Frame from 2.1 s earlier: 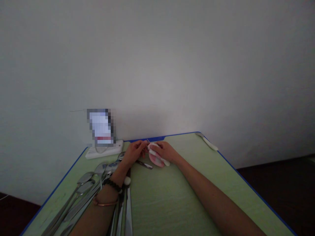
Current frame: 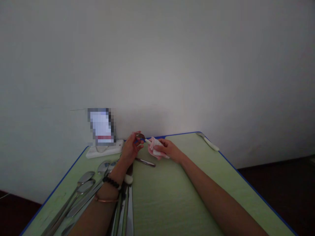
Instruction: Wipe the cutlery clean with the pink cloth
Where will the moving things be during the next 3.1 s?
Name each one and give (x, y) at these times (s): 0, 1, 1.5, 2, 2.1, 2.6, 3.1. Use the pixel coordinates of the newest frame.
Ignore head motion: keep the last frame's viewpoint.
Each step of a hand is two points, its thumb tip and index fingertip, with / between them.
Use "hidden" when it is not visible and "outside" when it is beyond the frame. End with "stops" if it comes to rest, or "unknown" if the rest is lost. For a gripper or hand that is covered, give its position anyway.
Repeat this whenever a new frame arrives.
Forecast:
pink and white cloth: (156, 148) (157, 151) (156, 150) (161, 150) (163, 149) (162, 147) (159, 146)
left hand: (136, 132)/(141, 132) (146, 138)/(151, 137) (144, 136)/(146, 137) (140, 135)/(142, 135) (146, 139)/(148, 135) (148, 141)/(148, 138) (144, 137)/(144, 135)

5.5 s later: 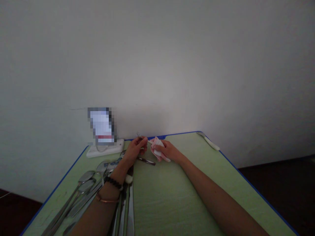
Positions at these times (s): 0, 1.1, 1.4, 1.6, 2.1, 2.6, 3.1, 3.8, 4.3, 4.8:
left hand: (148, 138)/(147, 140) (142, 135)/(146, 134) (144, 136)/(147, 138) (150, 141)/(151, 142) (150, 140)/(151, 141) (136, 132)/(140, 135) (135, 132)/(140, 135) (138, 134)/(140, 132) (142, 134)/(142, 136) (142, 133)/(142, 132)
right hand: (153, 146)/(152, 148) (155, 143)/(152, 143) (153, 146)/(153, 150) (153, 147)/(152, 149) (152, 146)/(152, 149) (153, 146)/(151, 147) (152, 146)/(151, 147) (152, 147)/(150, 148) (156, 138)/(154, 142) unknown

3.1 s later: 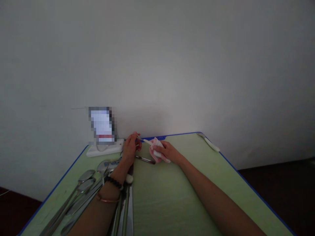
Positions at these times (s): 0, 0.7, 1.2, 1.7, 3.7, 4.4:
left hand: (136, 132)/(140, 135) (139, 134)/(141, 132) (142, 135)/(143, 136) (143, 133)/(142, 132) (145, 136)/(144, 138) (143, 135)/(143, 139)
right hand: (153, 146)/(151, 148) (152, 147)/(151, 148) (157, 139)/(154, 142) unknown

